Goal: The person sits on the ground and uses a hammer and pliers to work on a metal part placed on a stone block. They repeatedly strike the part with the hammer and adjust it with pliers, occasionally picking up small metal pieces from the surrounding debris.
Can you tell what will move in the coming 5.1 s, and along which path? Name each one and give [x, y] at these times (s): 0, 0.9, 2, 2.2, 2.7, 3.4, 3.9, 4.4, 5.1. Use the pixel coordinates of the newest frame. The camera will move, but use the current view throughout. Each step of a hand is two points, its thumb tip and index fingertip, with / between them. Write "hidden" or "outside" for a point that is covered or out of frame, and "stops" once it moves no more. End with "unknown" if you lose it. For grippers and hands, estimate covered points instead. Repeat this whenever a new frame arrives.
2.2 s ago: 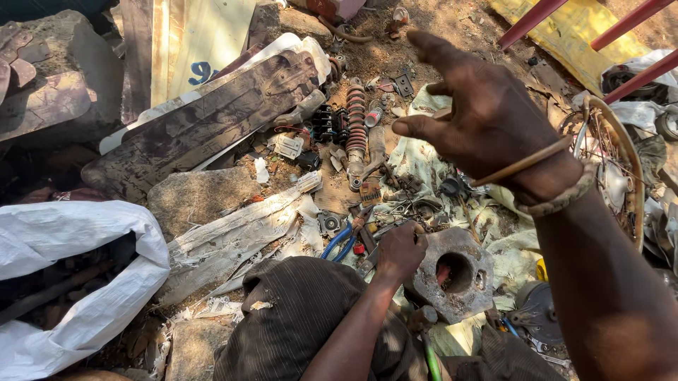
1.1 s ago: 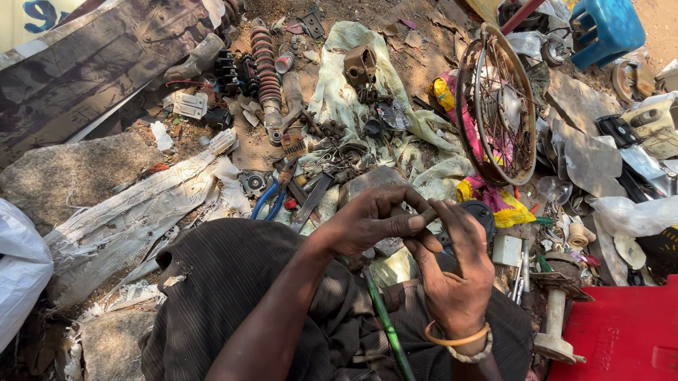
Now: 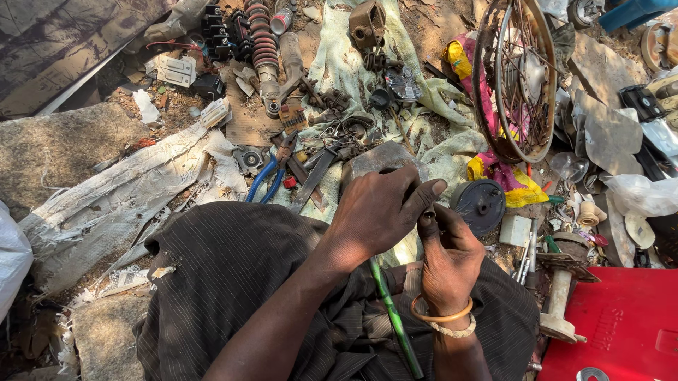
hammer with green handle: [388, 300] [383, 300] [402, 218] [507, 199] [522, 201] [477, 220] [410, 249] [385, 215] [446, 194]
small metal fitting: [428, 215] [358, 188] [357, 186] [356, 186] [358, 187] [359, 187] [360, 187] [357, 187] [353, 185]
left hand: [440, 185]/[410, 204] [350, 185]/[353, 178] [354, 191]/[346, 172] [350, 190]/[344, 175] [343, 175]/[341, 172] [364, 187]/[352, 181] [358, 193]/[349, 184] [351, 185]/[346, 188] [336, 182]/[341, 175]
right hand: [424, 220]/[424, 205] [369, 275]/[370, 288] [397, 216]/[396, 229] [476, 233]/[460, 231] [491, 232]/[469, 240] [462, 239]/[445, 252] [408, 253]/[396, 273] [384, 213]/[386, 232] [436, 220]/[431, 236]

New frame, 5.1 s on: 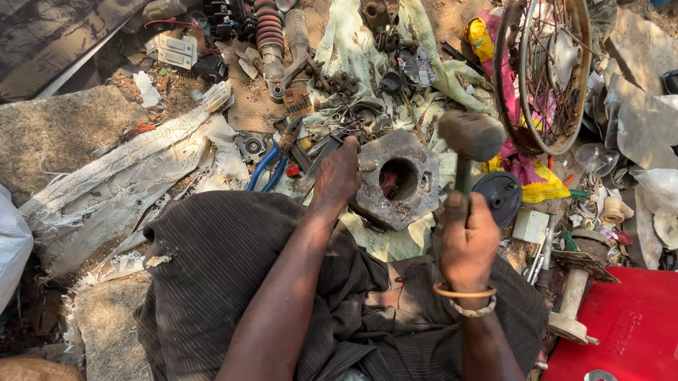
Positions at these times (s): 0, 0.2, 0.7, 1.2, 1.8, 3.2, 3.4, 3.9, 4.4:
hammer with green handle: [463, 180] [446, 191] [413, 194] [408, 229] [433, 188] [413, 275] stops
small metal fitting: [367, 167] [366, 170] [368, 169] [367, 169] [366, 167] [407, 187] [424, 186] [427, 178] [429, 175]
left hand: [349, 164]/[354, 156] [349, 157]/[353, 164] [351, 151]/[354, 163] [355, 164]/[350, 173] [350, 160]/[353, 170] [406, 189]/[407, 183] [420, 193]/[423, 180] [425, 179]/[422, 171] [428, 174]/[420, 170]
right hand: [451, 206]/[445, 222] [425, 202]/[422, 202] [407, 201]/[406, 212] [407, 237]/[401, 261] [421, 204]/[420, 218] [417, 195]/[425, 177] [432, 190]/[431, 180] [434, 181]/[432, 174] [436, 182]/[439, 173]

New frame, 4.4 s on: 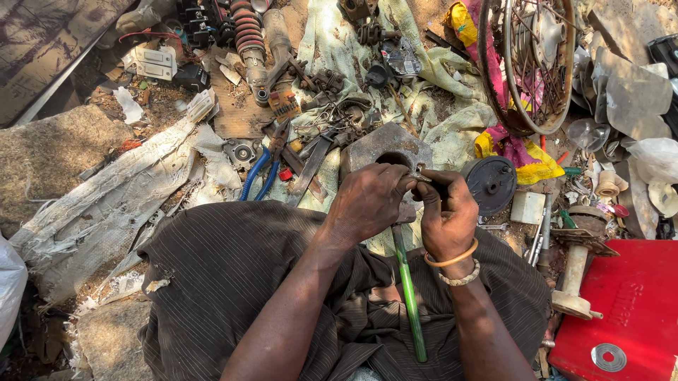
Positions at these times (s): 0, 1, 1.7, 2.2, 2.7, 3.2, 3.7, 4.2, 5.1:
hammer with green handle: [405, 275] [405, 275] [405, 275] [405, 275] [405, 275] [405, 275] [405, 275] [415, 274] [441, 221]
left hand: [415, 178]/[407, 174] [423, 197]/[434, 175] [376, 134]/[381, 143] [365, 144]/[359, 145] [381, 167]/[373, 161] [363, 149]/[361, 152] [401, 175]/[396, 155] [366, 181]/[381, 166] [367, 189]/[370, 180]
right hand: [424, 183]/[428, 174] [446, 187]/[432, 184] [444, 214]/[432, 201] [426, 196]/[416, 209] [323, 328]/[308, 283] [367, 250]/[328, 148] [416, 257]/[429, 236] [410, 253]/[393, 253] [428, 239]/[438, 218]

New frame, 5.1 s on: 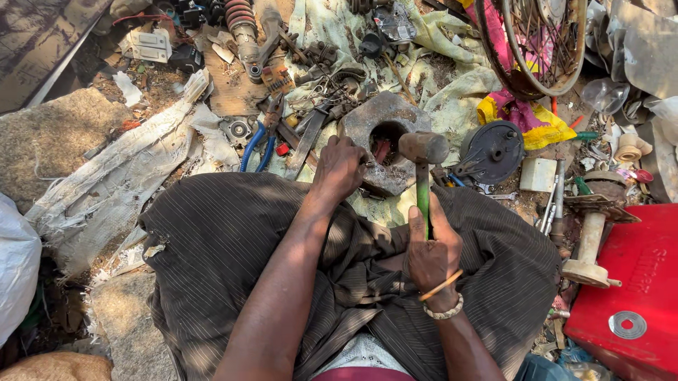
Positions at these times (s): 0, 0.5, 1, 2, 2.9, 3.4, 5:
hammer with green handle: [423, 193] [432, 195] [394, 201] [419, 194] [416, 234] [411, 269] [414, 280]
small metal fitting: hidden hidden hidden [375, 162] [380, 157] [379, 136] [337, 258]
left hand: [361, 168]/[363, 158] [358, 161]/[363, 158] [358, 157]/[361, 156] [355, 154]/[361, 154] [379, 164]/[380, 153] [377, 146]/[378, 138] [313, 274]/[324, 242]
right hand: [412, 212]/[425, 191] [416, 201]/[434, 182] [401, 209]/[414, 194] [414, 207]/[426, 187] [417, 220]/[405, 217] [384, 184]/[387, 171] unknown

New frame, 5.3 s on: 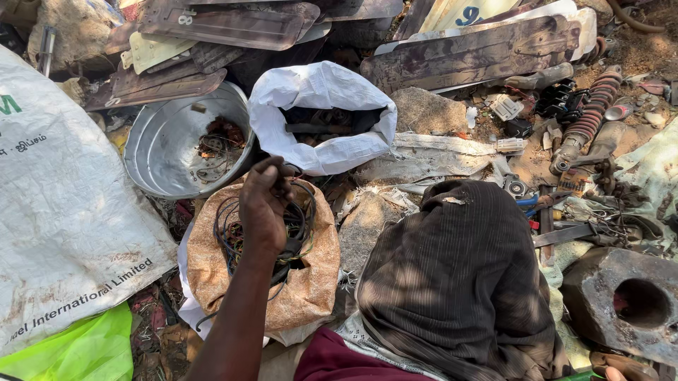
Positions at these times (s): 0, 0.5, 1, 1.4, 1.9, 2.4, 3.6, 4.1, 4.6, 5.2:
red plastic cap with metal insert: [534, 224] [534, 224] [534, 224] [534, 224] [534, 224] [534, 224] [534, 224] [534, 224] [553, 221] [576, 217]
left hand: [270, 165]/[279, 158] [517, 338]/[521, 328] outside outside outside outside [576, 267]/[585, 264] [512, 189]/[513, 188] [502, 201]/[510, 196] [584, 231]/[580, 217]
right hand: [563, 325]/[569, 322] outside outside outside outside outside outside/[665, 380] [652, 313]/[652, 305] [635, 307]/[634, 302] [653, 308]/[648, 296]

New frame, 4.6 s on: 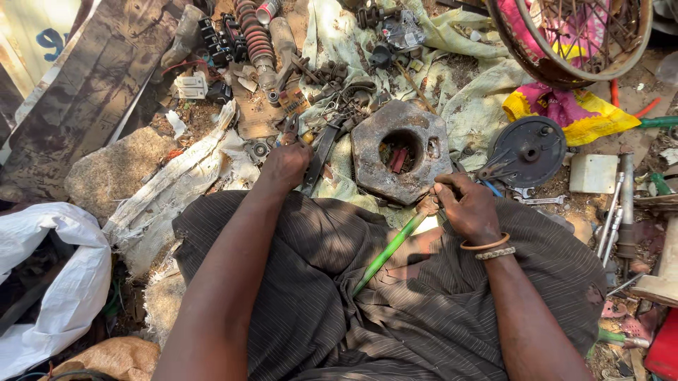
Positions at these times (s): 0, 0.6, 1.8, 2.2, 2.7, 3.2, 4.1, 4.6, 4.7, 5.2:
blue-handled pliers: [289, 132] [289, 132] [289, 132] [289, 132] [289, 132] [289, 132] [313, 141] [327, 146] [329, 147] [363, 179]
red plastic cap with metal insert: [313, 166] [341, 154] [397, 198] [399, 198] [409, 198] [318, 106] [234, 101] [245, 110] [247, 110] [285, 125]
left hand: [305, 166]/[306, 157] [346, 171]/[340, 154] [396, 193]/[398, 206] [403, 218]/[400, 202] [408, 214]/[405, 188] [297, 112]/[321, 115] [234, 81]/[247, 97] [249, 77]/[260, 103] [250, 75]/[262, 103] [301, 78]/[293, 111]
right hand: [439, 188]/[439, 180] [442, 186]/[439, 173] [438, 188]/[430, 181] [436, 193]/[431, 184] [422, 202]/[417, 190] [439, 175]/[439, 170] [276, 138]/[273, 137] [302, 126]/[294, 124] [317, 124]/[313, 122] [377, 202]/[371, 200]

